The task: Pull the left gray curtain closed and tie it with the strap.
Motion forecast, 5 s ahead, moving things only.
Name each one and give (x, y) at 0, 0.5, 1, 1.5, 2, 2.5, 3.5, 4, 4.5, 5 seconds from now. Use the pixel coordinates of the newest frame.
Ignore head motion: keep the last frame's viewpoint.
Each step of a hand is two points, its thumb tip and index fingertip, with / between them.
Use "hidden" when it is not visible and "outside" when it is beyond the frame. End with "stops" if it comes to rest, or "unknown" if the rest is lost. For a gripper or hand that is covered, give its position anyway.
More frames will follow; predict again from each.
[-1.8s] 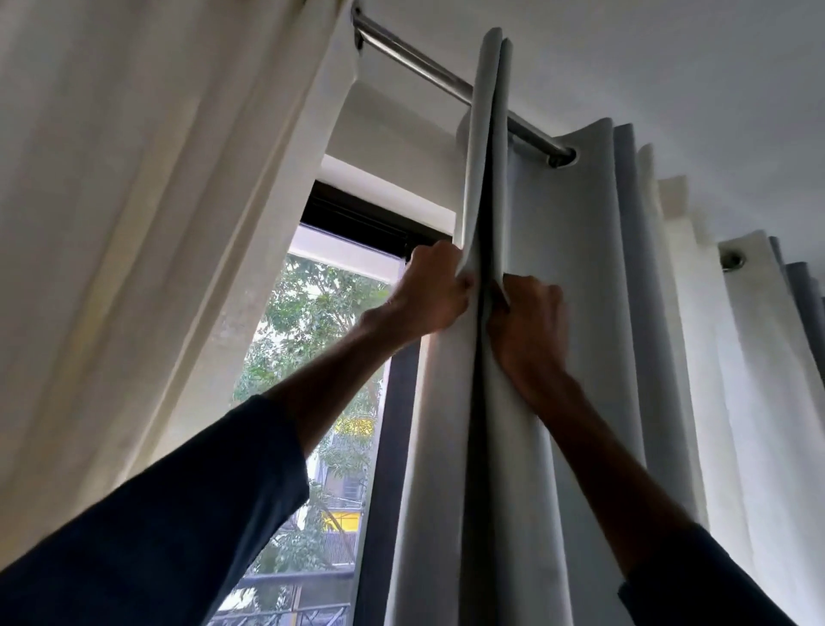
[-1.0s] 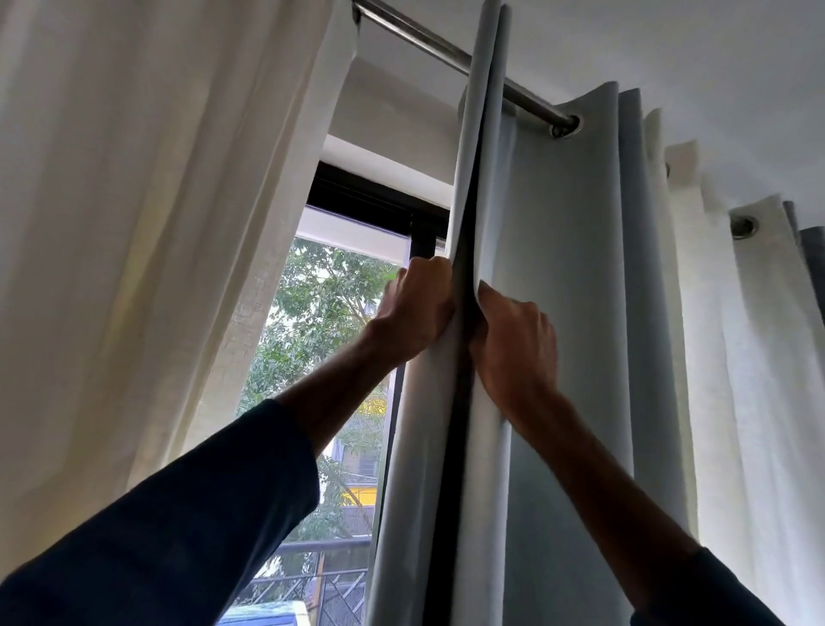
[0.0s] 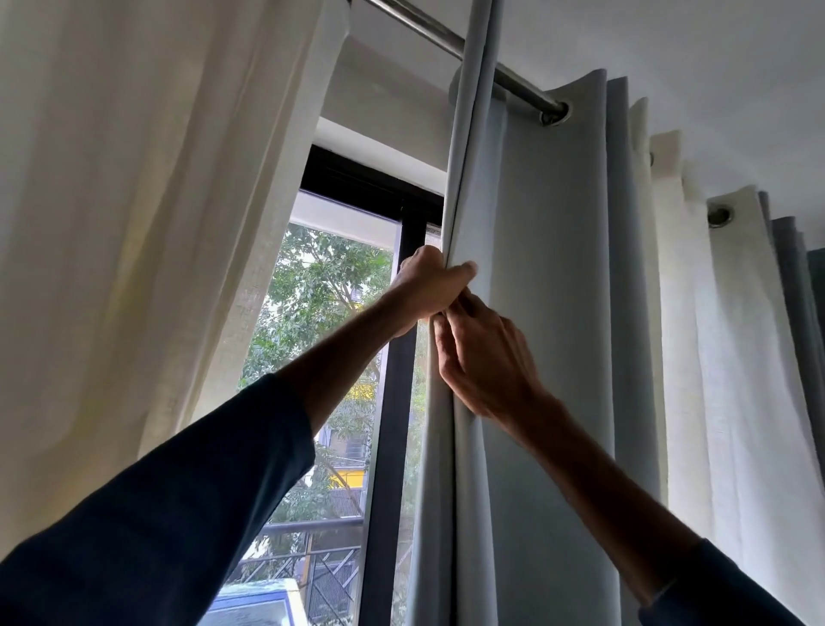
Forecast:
gray eyelet curtain: (528, 342) (525, 344) (499, 344) (509, 345) (534, 353) (550, 360) (543, 380) (531, 379) (524, 382) (515, 376)
left hand: (474, 256)/(453, 286) (433, 265)/(421, 283) (423, 263)/(406, 278) (417, 284)/(406, 291) (461, 255)/(436, 291) (475, 245)/(458, 297) (456, 302)/(443, 315) (475, 267)/(444, 319) (465, 300)/(444, 308) (464, 303)/(439, 313)
right hand: (442, 315)/(437, 295) (564, 290)/(618, 271) (559, 293)/(567, 297) (445, 252)/(441, 266) (457, 317)/(459, 282) (501, 312)/(497, 328) (486, 333)/(483, 343) (470, 335)/(466, 322) (546, 323)/(549, 308) (602, 333)/(608, 359)

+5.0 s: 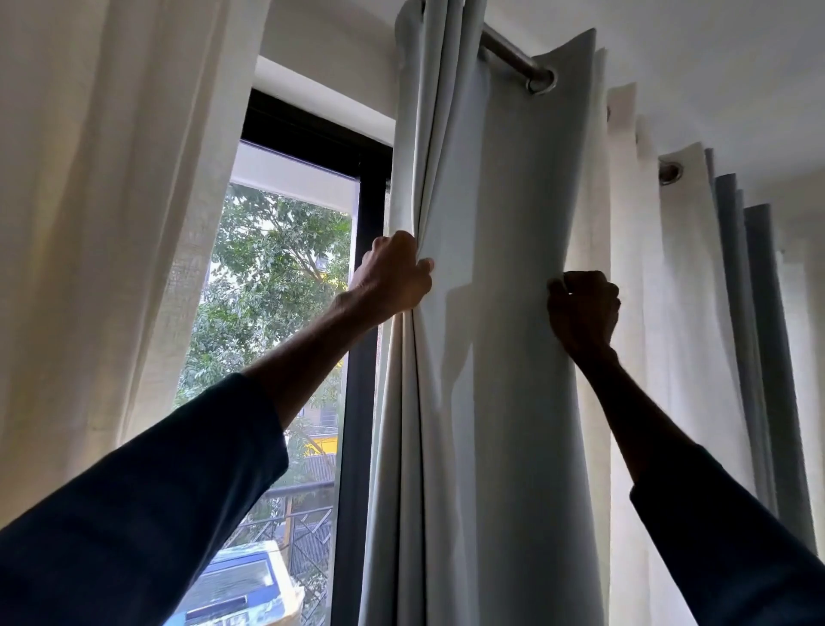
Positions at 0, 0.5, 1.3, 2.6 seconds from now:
gray eyelet curtain: (477, 329) (443, 324) (439, 356) (436, 374)
left hand: (426, 259)/(401, 269) (423, 256)/(400, 272) (460, 236)/(421, 277) (434, 307)/(427, 308)
right hand: (559, 286)/(563, 310) (473, 255)/(472, 272) (428, 313)/(412, 294) (453, 332)/(457, 317)

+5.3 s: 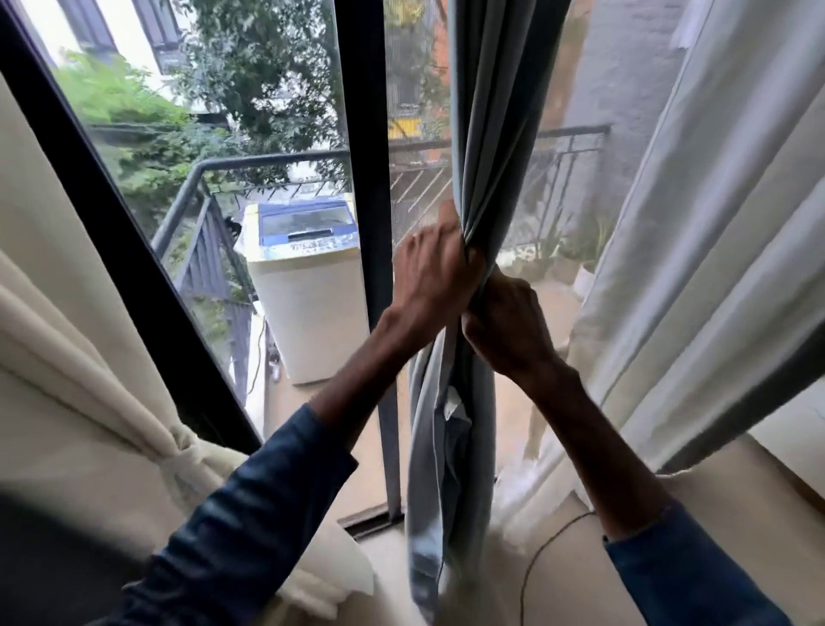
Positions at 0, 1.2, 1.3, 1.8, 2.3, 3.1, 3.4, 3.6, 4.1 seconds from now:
gray eyelet curtain: (480, 219) (446, 277) (448, 276) (445, 273) (449, 271) (437, 278) stops
gray fabric tie strap: (454, 419) (433, 403) (429, 397) (454, 424) (514, 429) (460, 354) (439, 355) (440, 360) (440, 369)
left hand: (470, 242)/(453, 226) (451, 306)/(439, 301) (450, 301)/(438, 294) (446, 294)/(432, 285) (449, 302)/(434, 293) (438, 339)/(428, 347) (437, 339)/(429, 319) (441, 341)/(434, 320) (440, 344)/(426, 355)
right hand: (476, 293)/(473, 282) (450, 374)/(445, 363) (442, 371)/(440, 354) (433, 376)/(435, 381) (446, 372)/(450, 385) (462, 347)/(458, 347) (445, 338)/(455, 320) (448, 345)/(444, 355) (448, 364)/(435, 366)

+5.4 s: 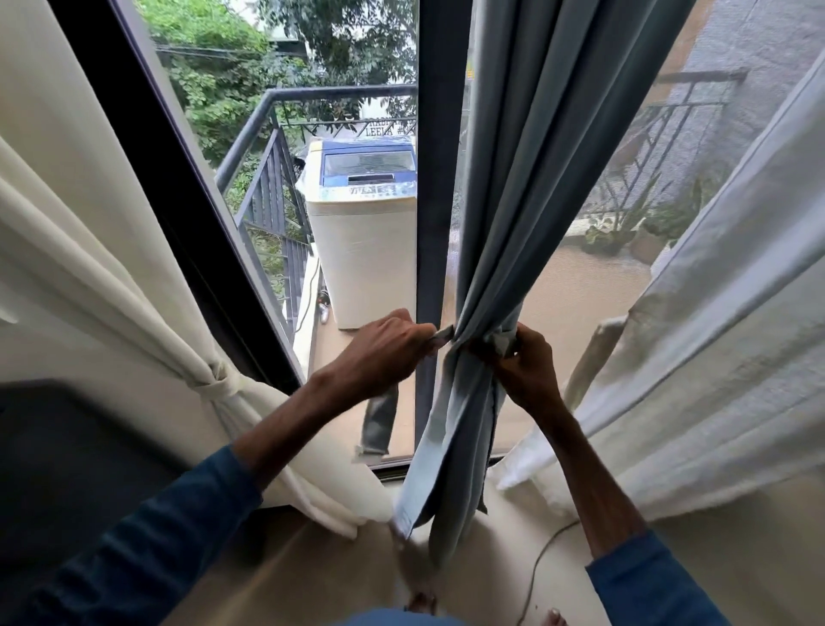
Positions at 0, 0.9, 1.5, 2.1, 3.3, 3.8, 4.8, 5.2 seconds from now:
gray eyelet curtain: (503, 258) (503, 252) (494, 239) (478, 237) (474, 236) (468, 248) (488, 238) (460, 223)
gray fabric tie strap: (436, 341) (472, 388) (472, 390) (480, 365) (469, 346) (461, 352) (464, 351) (448, 335)
left hand: (437, 339)/(425, 345) (491, 343)/(469, 356) (500, 319)/(464, 321) (485, 297)/(459, 309) (460, 310)/(440, 323) (449, 320)/(430, 324) (460, 319)/(443, 319) (448, 297)/(429, 307)
right hand: (473, 344)/(490, 344) (473, 351)/(488, 338) (462, 360)/(471, 330) (472, 388)/(471, 394) (491, 320)/(473, 306) (474, 332)/(469, 320) (467, 349)/(475, 358) (459, 320)/(455, 309)

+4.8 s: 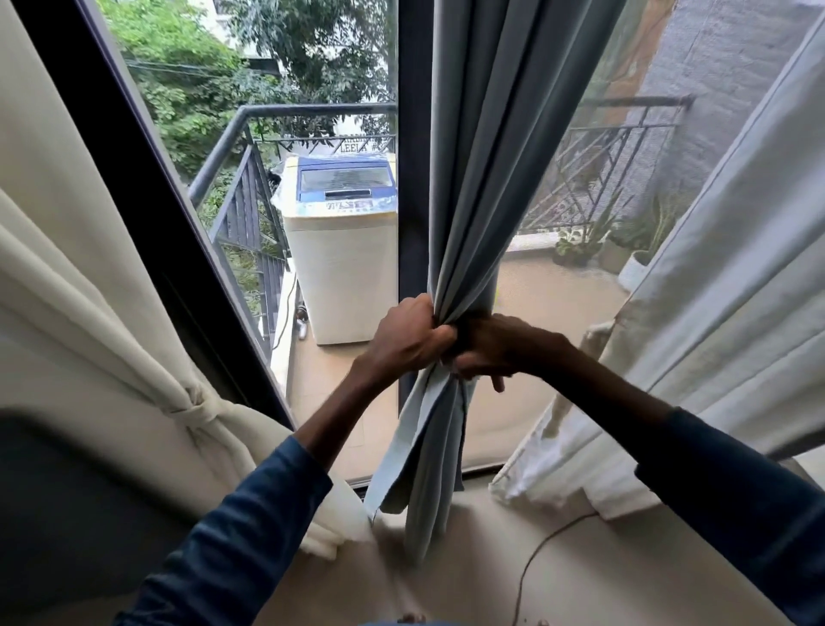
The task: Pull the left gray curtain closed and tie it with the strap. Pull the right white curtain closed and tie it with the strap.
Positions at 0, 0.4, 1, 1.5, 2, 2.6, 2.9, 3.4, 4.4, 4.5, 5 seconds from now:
gray eyelet curtain: (470, 252) (445, 238) (440, 248) (443, 258) (448, 258) hidden hidden hidden hidden hidden hidden
gray fabric tie strap: (449, 361) (434, 346) (443, 327) (442, 335) (452, 340) (484, 360) (484, 360) (484, 360) hidden hidden hidden
left hand: (443, 330)/(426, 331) (431, 309)/(412, 320) (427, 295)/(412, 309) (428, 302)/(412, 316) (457, 301)/(428, 314) (512, 362)/(512, 352) (581, 345)/(579, 318) outside unknown
right hand: (451, 360)/(459, 368) (443, 331)/(439, 320) (477, 336)/(476, 313) (449, 350)/(443, 350) (457, 374)/(448, 385) (516, 387)/(519, 373) (608, 367)/(603, 351) outside unknown

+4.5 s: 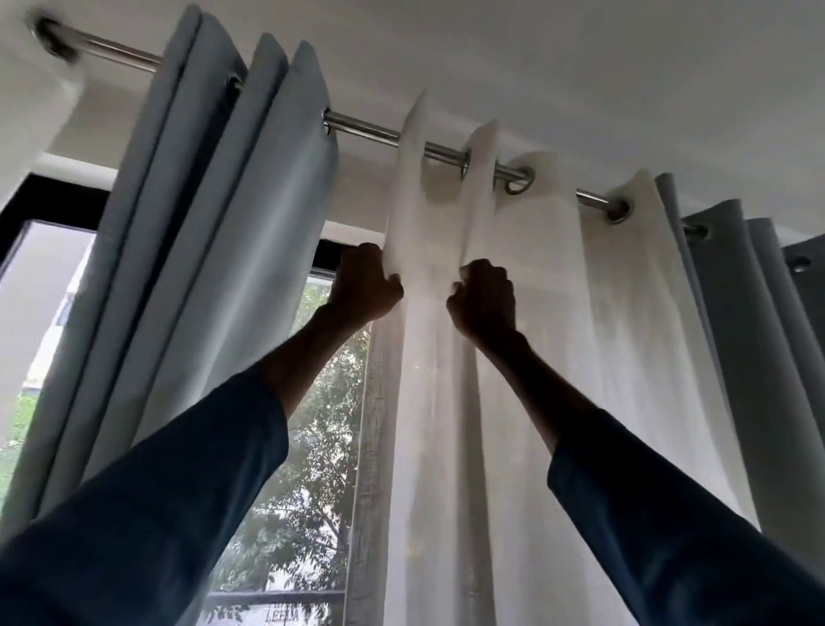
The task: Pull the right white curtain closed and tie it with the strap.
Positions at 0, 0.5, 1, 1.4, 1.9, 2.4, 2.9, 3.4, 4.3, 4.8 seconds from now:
white sheer curtain: (516, 387) (493, 388) (547, 417) (546, 406) (525, 405) (494, 403) (514, 415) (526, 408) (441, 405) (444, 410)
left hand: (396, 275)/(377, 276) (373, 276)/(365, 284) (435, 317)/(428, 347) (438, 338)/(421, 338) (425, 331)/(408, 332) (410, 319)/(394, 324) (445, 312)/(433, 333) (457, 325)/(441, 328) (432, 331)/(424, 343) (453, 319)/(431, 355)
right hand: (463, 288)/(465, 279) (422, 286)/(426, 294) (452, 345)/(441, 352) (453, 348)/(440, 353) (544, 351)/(562, 350) (443, 304)/(441, 300) (450, 327)/(454, 330) (511, 346)/(533, 327) (438, 325)/(459, 334) (421, 393)/(417, 390)

